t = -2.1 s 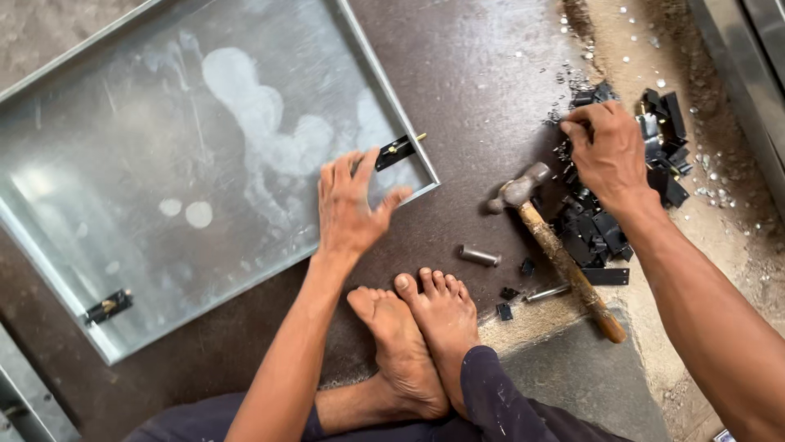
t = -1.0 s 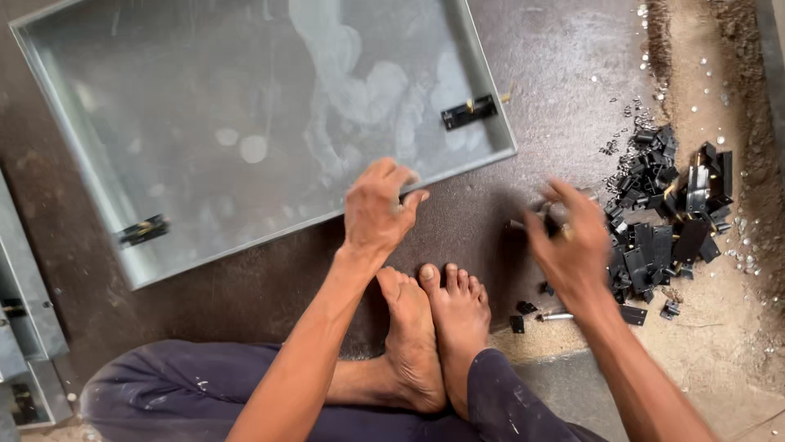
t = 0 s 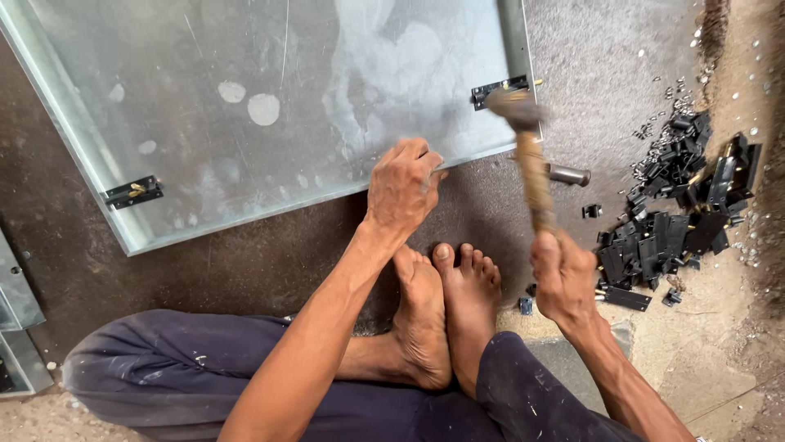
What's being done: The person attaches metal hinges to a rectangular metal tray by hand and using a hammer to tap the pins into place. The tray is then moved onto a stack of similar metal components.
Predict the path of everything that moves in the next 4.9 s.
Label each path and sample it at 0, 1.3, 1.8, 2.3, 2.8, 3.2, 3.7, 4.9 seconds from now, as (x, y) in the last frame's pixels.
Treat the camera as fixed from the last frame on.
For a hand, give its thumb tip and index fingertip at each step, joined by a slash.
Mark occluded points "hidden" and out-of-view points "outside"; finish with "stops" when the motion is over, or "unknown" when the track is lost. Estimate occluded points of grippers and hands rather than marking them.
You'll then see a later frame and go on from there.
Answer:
galvanized metal tray: (282, 74) (267, 59) (267, 59) (267, 59) (267, 59) (283, 68) (189, 236) outside
wooden-handled ball-peen hammer: (535, 184) (558, 181) (653, 150) (749, 245) (569, 229) stops
black hinge with brass pin: (497, 92) (501, 91) (501, 91) (501, 91) (501, 91) (519, 106) (486, 311) hidden
black hinge with brass pin: (133, 193) (134, 193) (134, 193) (134, 193) (134, 193) (136, 195) outside hidden
left hand: (442, 172)/(435, 166) (484, 75)/(461, 61) (473, 82)/(459, 65) (475, 87)/(458, 77) (485, 88)/(462, 67) (375, 200)/(383, 208) (262, 357)/(213, 304) unknown
right hand: (551, 239)/(536, 259) (567, 243)/(550, 265) (603, 248)/(573, 251) (611, 237)/(590, 239) (580, 271)/(591, 272) (453, 173)/(469, 159) (367, 292)/(354, 270) (366, 125)/(368, 101)

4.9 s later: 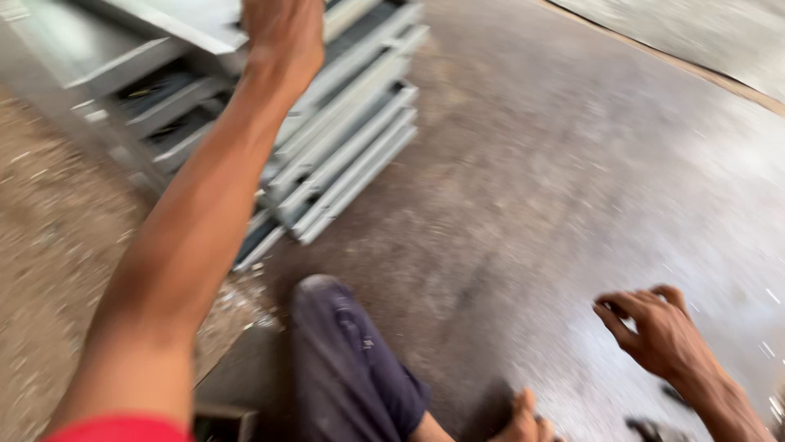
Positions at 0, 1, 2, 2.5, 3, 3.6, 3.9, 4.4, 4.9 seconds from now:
galvanized metal tray with white stains: hidden outside (489, 265) (465, 274) stops
black hinge with brass pin: hidden hidden hidden outside outside (651, 281) (657, 274) (667, 267) (686, 272)
left hand: (333, 46)/(330, 9) outside (457, 338)/(437, 362) (516, 397)/(490, 383) outside/(628, 427) (576, 294)/(588, 279) (584, 282)/(590, 284) (595, 294)/(597, 288) (605, 301)/(611, 292)
right hand: (600, 315)/(599, 307) outside (552, 420)/(559, 389) outside outside outside (660, 337)/(656, 332) (632, 305)/(638, 299) (625, 319)/(629, 324)

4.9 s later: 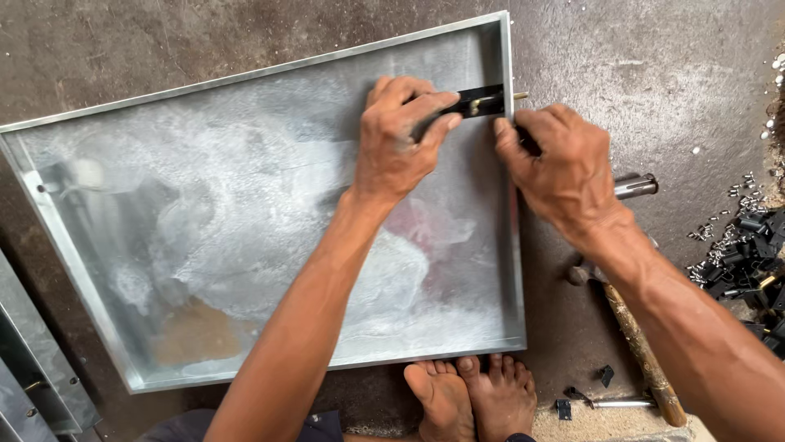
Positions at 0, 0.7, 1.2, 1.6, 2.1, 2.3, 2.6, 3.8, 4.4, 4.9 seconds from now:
wooden-handled ball-peen hammer: (635, 344) (650, 322) (543, 168) (557, 153) (754, 257) (763, 258) (736, 257) (614, 154) (707, 292) (678, 206)
thick dark metal cylinder: (632, 188) (632, 188) (632, 188) (632, 188) (632, 188) (632, 188) (632, 188) (632, 188) (661, 154) (503, 46)
thin silver metal punch: (623, 404) (623, 404) (623, 404) (623, 404) (639, 429) (615, 370) (576, 277) (514, 81) (609, 376) (609, 376)
black hinge with brass pin: (480, 102) (485, 122) (459, 124) (467, 131) (504, 181) stops
left hand: (453, 121)/(452, 99) (477, 124)/(452, 109) (461, 118)/(450, 111) (457, 115)/(449, 109) (596, 426)/(608, 427) (613, 431)/(620, 420) (569, 302)/(583, 279) (510, 69)/(509, 45) (648, 175)/(638, 157) (498, 69)/(505, 28)
right hand: (494, 131)/(510, 121) (645, 356)/(666, 333) (566, 223)/(567, 254) (583, 220)/(581, 256) (743, 340)/(699, 357) (749, 335)/(707, 354) (732, 326)/(698, 350) (673, 245)/(644, 258) (705, 348)/(684, 380) (688, 282)/(661, 313)

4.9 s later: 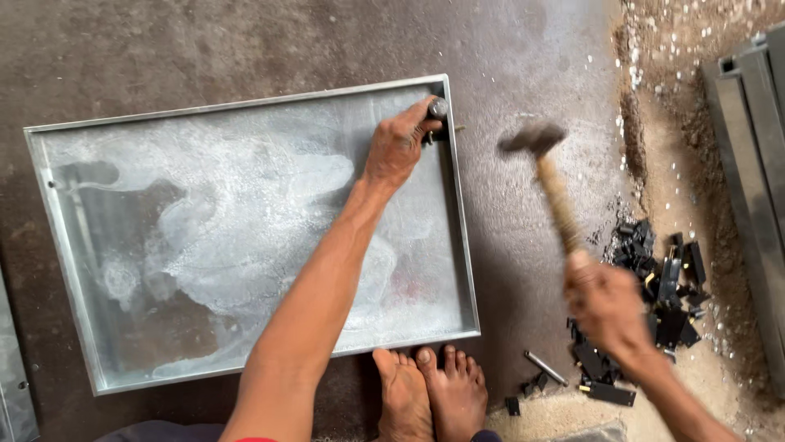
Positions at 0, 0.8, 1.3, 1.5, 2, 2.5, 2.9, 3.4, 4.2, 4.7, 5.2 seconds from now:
galvanized metal tray with white stains: (260, 236) (260, 236) (260, 236) (260, 236) (265, 245) (252, 260) (276, 225) stops
wooden-handled ball-peen hammer: (561, 211) (500, 166) (555, 359) (555, 359) (555, 359) (555, 359) (550, 309) (500, 224) (486, 195) (501, 188) (469, 200)
thick dark metal cylinder: (437, 110) (438, 114) (513, 184) (544, 214) (630, 293) stops
black hinge with brass pin: (437, 134) (437, 134) (437, 134) (437, 134) (422, 154) (401, 176) (415, 131) (412, 115) stops
left hand: (436, 125)/(437, 99) (437, 122)/(436, 105) (428, 140)/(422, 133) (413, 184)/(406, 172) (348, 382)/(321, 382) (338, 377)/(306, 395) (372, 334)/(358, 331) (416, 122)/(390, 51) (420, 134)/(399, 61) (421, 134)/(392, 80) (423, 134)/(391, 81)
right hand: (574, 259)/(566, 292) (529, 223)/(534, 257) (585, 320)/(590, 323) (604, 257)/(609, 245) (495, 251)/(498, 239) (482, 236)/(491, 214) (554, 353)/(584, 343) (523, 284)/(517, 292) (504, 253)/(500, 283) (512, 246)/(506, 277) (502, 252)/(500, 283)

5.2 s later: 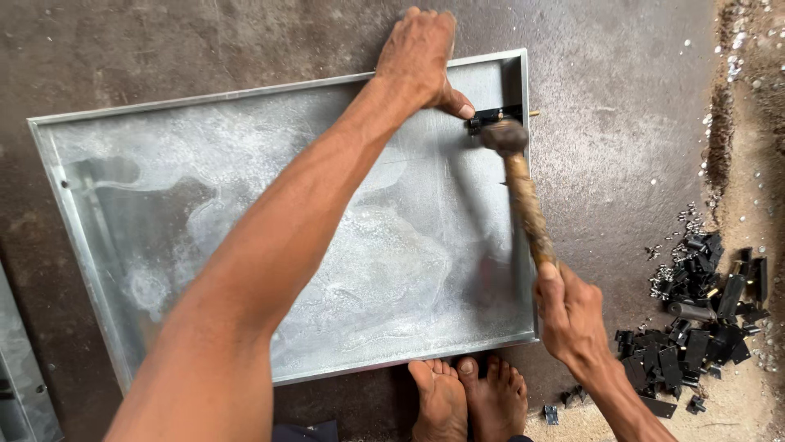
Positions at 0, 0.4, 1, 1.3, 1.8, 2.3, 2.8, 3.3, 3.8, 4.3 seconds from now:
galvanized metal tray with white stains: (307, 227) (307, 227) (307, 227) (307, 227) (307, 227) (307, 227) (307, 227) (305, 197) (394, 74) (221, 207)
wooden-handled ball-peen hammer: (526, 209) (529, 195) (740, 227) (555, 249) (594, 249) (585, 138) (595, 162) (605, 234) (566, 239) (566, 239)
black hinge with brass pin: (493, 118) (493, 118) (493, 118) (493, 118) (493, 118) (493, 118) (493, 118) (497, 108) (282, 277) outside
left hand: (471, 120)/(438, 49) (468, 114)/(448, 16) (470, 109)/(444, 14) (464, 105)/(455, 35) (461, 137)/(428, 105) (467, 132)/(451, 66) (479, 95)/(446, 67) (411, 300)/(393, 275) (267, 247)/(185, 233) (394, 410)/(382, 401)
right hand: (556, 270)/(546, 298) (558, 262)/(549, 289) (571, 265)/(555, 283) (578, 308)/(563, 327) (607, 309)/(613, 302) (616, 181)/(583, 201) (625, 246)/(617, 261) (617, 327)/(621, 318) (462, 282)/(474, 228) (362, 350)/(336, 342)

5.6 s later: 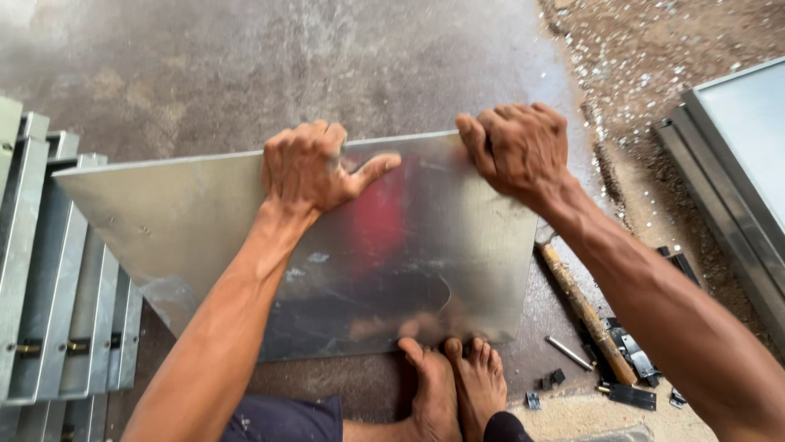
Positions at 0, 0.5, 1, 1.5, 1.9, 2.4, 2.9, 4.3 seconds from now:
galvanized metal tray with white stains: (337, 246) (356, 178) stops
wooden-handled ball-peen hammer: (580, 307) (580, 307) (580, 307) (580, 307) (580, 307) (580, 307) (580, 307) (530, 290)
black hinge with brass pin: hidden hidden (708, 343) (459, 238) (444, 244) (458, 239) (461, 238) (478, 241)
left hand: (399, 167)/(327, 170) (374, 304)/(346, 285) (460, 272)/(453, 254) (447, 253)/(464, 219) (437, 250)/(437, 236) (455, 244)/(456, 239) (455, 245)/(452, 237) (471, 248)/(463, 245)
right hand: (462, 119)/(493, 149) (536, 281)/(534, 262) (693, 331)/(695, 333) (582, 248)/(587, 239) (567, 247)/(570, 246) (487, 230)/(485, 225) (472, 243)/(482, 241) (537, 309)/(540, 336)

